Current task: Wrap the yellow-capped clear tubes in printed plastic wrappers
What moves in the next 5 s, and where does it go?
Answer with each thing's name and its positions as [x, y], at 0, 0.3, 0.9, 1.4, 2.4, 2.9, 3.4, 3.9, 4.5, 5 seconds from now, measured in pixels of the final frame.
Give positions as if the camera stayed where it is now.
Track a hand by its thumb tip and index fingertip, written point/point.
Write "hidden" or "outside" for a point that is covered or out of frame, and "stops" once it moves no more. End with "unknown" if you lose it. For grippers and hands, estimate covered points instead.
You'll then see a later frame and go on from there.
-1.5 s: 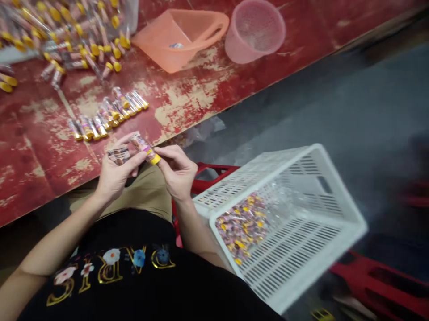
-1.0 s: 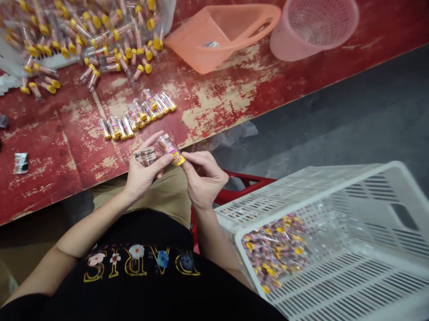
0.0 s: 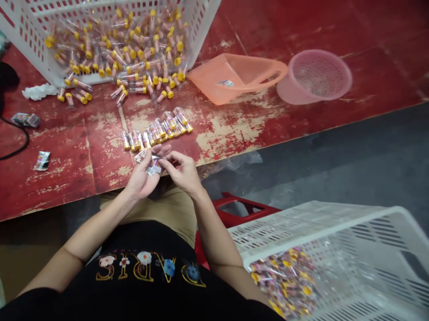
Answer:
stack of printed plastic wrappers: [147, 160] [138, 159] [112, 146] [138, 152] [168, 154] [211, 157] [187, 160] [184, 160] [180, 162] [178, 171]
yellow-capped clear tube: hidden hidden [160, 91] [177, 154] [199, 161] [258, 188] [223, 182] [222, 182] [200, 176] [193, 172]
left hand: [154, 146]/[160, 144] [150, 151]/[147, 152] [127, 137]/[123, 140] [152, 138]/[145, 141] [197, 148]/[177, 141] [238, 159]/[208, 155] [214, 158]/[195, 161] [210, 160]/[192, 162] [206, 170]/[195, 164] [206, 180]/[192, 152]
right hand: [158, 162]/[160, 166] [161, 156]/[158, 157] [156, 96]/[156, 96] [178, 163]/[176, 150] [225, 182]/[226, 162] [281, 203]/[276, 186] [237, 196]/[247, 185] [236, 195]/[246, 185] [214, 191]/[224, 174] [209, 181]/[212, 176]

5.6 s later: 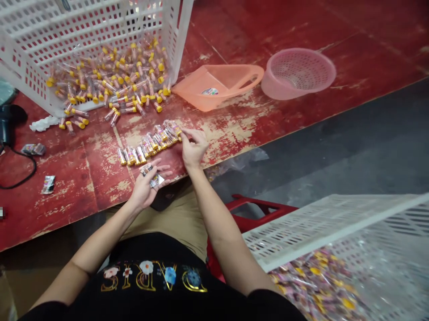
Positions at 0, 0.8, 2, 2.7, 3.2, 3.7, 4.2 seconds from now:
stack of printed plastic wrappers: [151, 175] [137, 151] [85, 170] [119, 169] [128, 170] [127, 172] [138, 173]
yellow-capped clear tube: hidden hidden [111, 121] [171, 161] [189, 168] [175, 178] [168, 177]
left hand: [160, 165]/[161, 161] [134, 137]/[143, 135] [87, 158]/[92, 164] [127, 160]/[129, 162] [138, 161]/[138, 164] [138, 165]/[139, 167] [158, 174]/[153, 166]
right hand: [183, 135]/[180, 133] [148, 141]/[150, 139] [110, 132]/[107, 129] [165, 174]/[162, 160] [189, 181]/[193, 169] [184, 191]/[180, 179] [173, 190]/[170, 175]

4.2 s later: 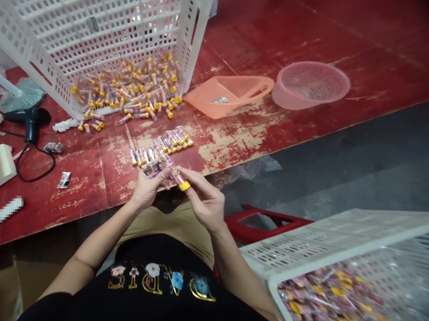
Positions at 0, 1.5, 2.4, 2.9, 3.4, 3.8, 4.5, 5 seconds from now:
stack of printed plastic wrappers: [152, 169] [153, 173] [94, 176] [121, 173] [137, 171] [145, 170] [146, 168] [155, 177]
yellow-capped clear tube: [178, 177] [193, 137] stops
yellow-capped clear tube: [125, 119] [125, 119] [120, 137] [147, 172] [174, 175] [190, 173] [176, 179] [173, 176]
left hand: [171, 170]/[166, 164] [156, 159]/[162, 158] [97, 164]/[99, 170] [126, 161]/[129, 165] [150, 162]/[149, 164] [157, 160]/[155, 162] [165, 165]/[161, 163] [176, 175]/[167, 158]
right hand: [185, 187]/[183, 171] [164, 169]/[163, 172] [119, 137]/[115, 134] [149, 175]/[139, 165] [178, 180]/[175, 168] [194, 178]/[197, 167] [188, 192]/[183, 180] [183, 185]/[181, 177]

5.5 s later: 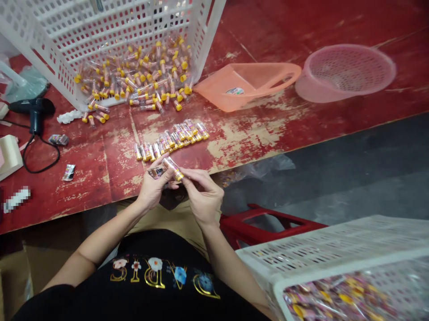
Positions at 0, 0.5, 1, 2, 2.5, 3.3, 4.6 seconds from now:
stack of printed plastic wrappers: [156, 172] [135, 170] [113, 170] [115, 164] [145, 167] [155, 174] [139, 158]
yellow-capped clear tube: [174, 169] [152, 140] stops
yellow-capped clear tube: hidden hidden hidden [153, 161] [181, 172] [176, 175] [192, 129]
left hand: [173, 167]/[168, 155] [139, 162]/[142, 158] [121, 159]/[122, 164] [120, 150]/[122, 159] [159, 157]/[155, 160] [175, 175]/[169, 157] [143, 148]/[147, 146]
right hand: [183, 175]/[180, 170] [148, 166]/[150, 164] [129, 161]/[133, 166] [152, 170]/[146, 158] [191, 184]/[186, 171] [187, 186]/[183, 179] [180, 146]/[180, 136]

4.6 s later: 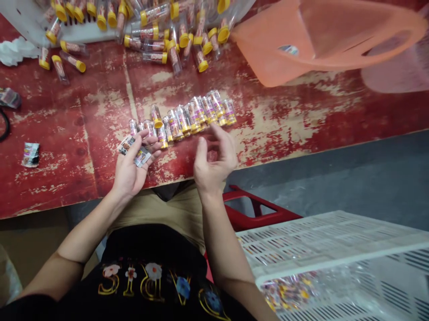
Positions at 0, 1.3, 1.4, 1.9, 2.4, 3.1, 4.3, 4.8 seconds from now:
stack of printed plastic wrappers: [133, 151] [145, 107] [145, 107] [145, 106] [145, 107] [139, 111] [91, 160] [85, 157]
yellow-capped clear tube: [156, 117] [155, 126] [154, 125] [155, 127] [156, 128] [149, 132] hidden hidden
left hand: [141, 135]/[146, 131] [159, 117]/[152, 114] [159, 118]/[152, 114] [160, 116]/[154, 112] [161, 117]/[154, 111] [155, 114]/[150, 111] [91, 143]/[101, 144] [96, 141]/[94, 145]
right hand: [197, 136]/[200, 120] [180, 175]/[175, 163] [182, 176]/[177, 165] [183, 176]/[178, 166] [182, 175]/[177, 166] [161, 142]/[159, 136] [113, 151]/[112, 150] [161, 66]/[165, 42]

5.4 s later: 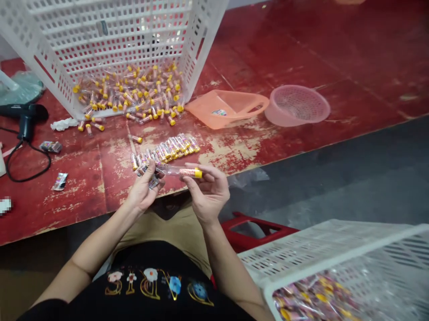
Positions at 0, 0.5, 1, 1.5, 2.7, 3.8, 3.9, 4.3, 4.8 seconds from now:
stack of printed plastic wrappers: [147, 174] [168, 175] [206, 178] [219, 182] [132, 181] [116, 176] [114, 172] [114, 176] [137, 178]
yellow-capped clear tube: [186, 172] [210, 181] [224, 186] [238, 184] [158, 159] hidden hidden hidden hidden
yellow-capped clear tube: [135, 138] [135, 138] [135, 138] [135, 138] [135, 138] [135, 138] [138, 144] [150, 167] [175, 185]
left hand: [159, 160]/[155, 166] [180, 162]/[176, 168] [229, 180]/[213, 171] [244, 190]/[226, 174] [137, 169]/[140, 167] [125, 166]/[122, 167] [122, 165]/[117, 164] [121, 165]/[116, 165] [146, 165]/[144, 168]
right hand: [185, 177]/[197, 167] [215, 193]/[225, 185] [230, 197]/[221, 180] [246, 194]/[237, 186] [163, 164]/[161, 160] [137, 152]/[139, 158] unknown

